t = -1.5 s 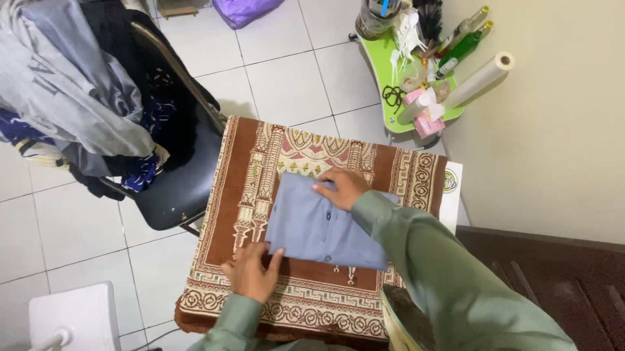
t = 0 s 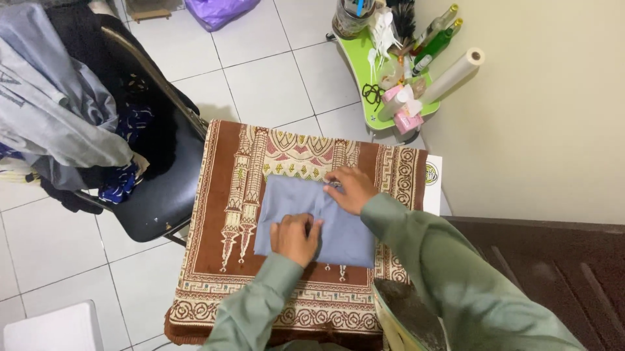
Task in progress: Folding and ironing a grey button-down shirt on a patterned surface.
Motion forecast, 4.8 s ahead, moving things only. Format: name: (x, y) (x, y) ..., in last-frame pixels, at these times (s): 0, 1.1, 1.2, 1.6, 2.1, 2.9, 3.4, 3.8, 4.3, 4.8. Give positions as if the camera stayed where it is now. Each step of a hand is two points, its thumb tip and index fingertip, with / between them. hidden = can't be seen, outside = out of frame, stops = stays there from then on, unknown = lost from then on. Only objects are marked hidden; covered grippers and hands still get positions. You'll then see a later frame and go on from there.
green and cream clothes iron: (405, 317) (405, 317) (395, 327) (375, 279) (365, 225) (353, 237) (369, 223) (339, 234) (358, 236) (323, 234)
left hand: (320, 223)/(312, 228) (331, 255)/(324, 210) (327, 252)/(322, 209) (315, 224)/(313, 193) (316, 205)/(321, 179) (332, 188)/(328, 185) (318, 185)/(313, 175) (311, 247)/(305, 209) (302, 249)/(297, 213) (278, 231)/(267, 202)
right hand: (328, 189)/(328, 181) (379, 339)/(394, 309) outside/(391, 325) (373, 283)/(379, 273) (363, 206)/(381, 212) (352, 220)/(361, 231) (370, 202)/(385, 209) (333, 215)/(347, 225) (354, 232)/(367, 226) (320, 228)/(333, 222)

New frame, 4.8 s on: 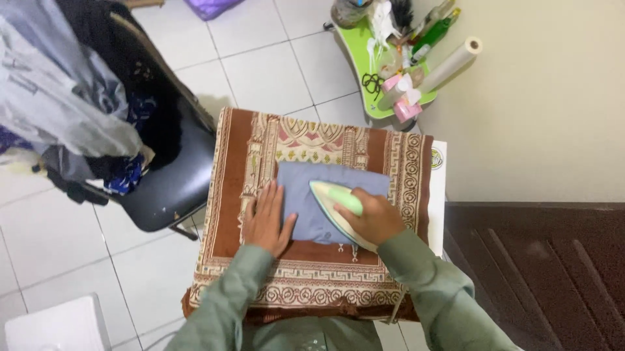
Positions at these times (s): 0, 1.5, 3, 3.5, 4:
folded grey button-down shirt: (327, 205) (327, 205) (348, 190) (322, 221) (319, 217)
green and cream clothes iron: (344, 212) (288, 200) (449, 287) (418, 262) (351, 235)
left hand: (295, 214)/(282, 186) (266, 240)/(268, 234) (328, 201)/(346, 188) (323, 254)/(316, 242) (332, 208)/(326, 203)
right hand: (338, 208)/(349, 202) (285, 174)/(295, 189) (469, 289)/(466, 290) (433, 251)/(429, 260) (351, 219)/(359, 227)

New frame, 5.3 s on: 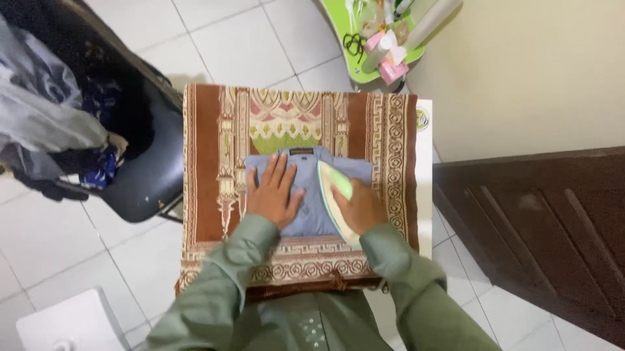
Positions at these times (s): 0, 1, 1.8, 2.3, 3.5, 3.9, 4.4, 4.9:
green and cream clothes iron: (341, 202) (323, 200) (360, 219) (361, 225) (352, 194) (371, 182) (354, 177) (352, 227)
left hand: (301, 191)/(294, 167) (287, 218)/(255, 188) (264, 177)/(258, 175) (267, 165)/(260, 152) (324, 205)/(318, 174) (326, 205)/(318, 171) (322, 199)/(318, 168) (313, 199)/(314, 170)
right hand: (327, 190)/(346, 195) (307, 210)/(322, 202) (355, 210)/(366, 217) (358, 212)/(367, 224) (349, 177)/(362, 184) (374, 160)/(386, 169) (355, 156)/(370, 160) (344, 220)/(357, 223)

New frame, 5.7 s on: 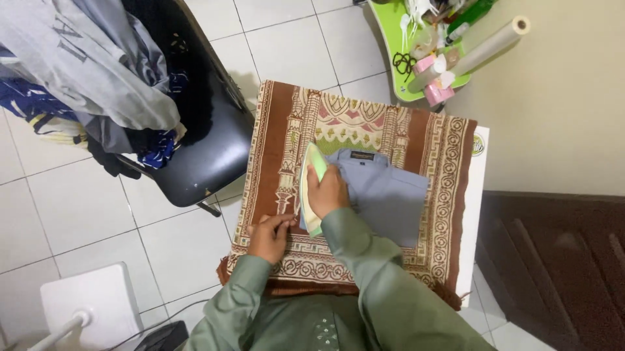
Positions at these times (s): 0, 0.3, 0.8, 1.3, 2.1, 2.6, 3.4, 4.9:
green and cream clothes iron: (315, 188) (310, 187) (339, 222) (352, 176) (380, 222) (414, 200) (406, 208) (422, 225)
left hand: (286, 226)/(294, 220) (277, 224)/(283, 217) (268, 215)/(270, 205) (347, 229)/(327, 200) (350, 221)/(334, 189) (353, 222)/(339, 188) (367, 216)/(363, 184) (365, 217)/(374, 190)
right hand: (309, 168)/(323, 176) (305, 165)/(319, 173) (329, 216)/(343, 218) (344, 171)/(359, 165) (376, 212)/(389, 215) (421, 178)/(424, 188) (409, 186)/(420, 188) (417, 217)/(426, 219)

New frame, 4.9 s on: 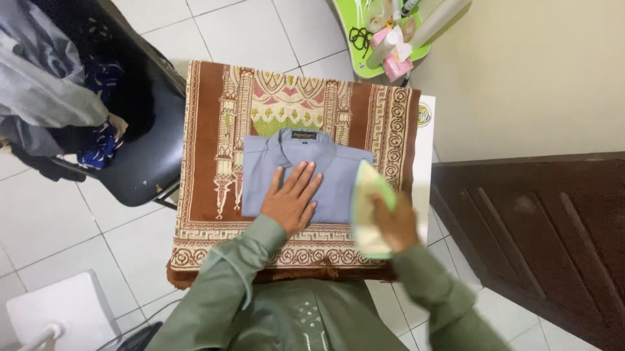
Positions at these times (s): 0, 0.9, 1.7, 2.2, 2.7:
folded grey button-down shirt: (307, 179) (307, 179) (307, 179) (307, 179) (317, 191)
green and cream clothes iron: (373, 209) (340, 217) (261, 197) (269, 222) (434, 213)
left hand: (315, 204)/(322, 175) (242, 187)/(246, 173) (241, 222)/(242, 215) (227, 220)/(230, 215) (312, 229)/(300, 234)
right hand: (367, 200)/(378, 202) (341, 206)/(349, 211) (252, 185)/(272, 184) (266, 211)/(282, 212) (431, 220)/(442, 215)

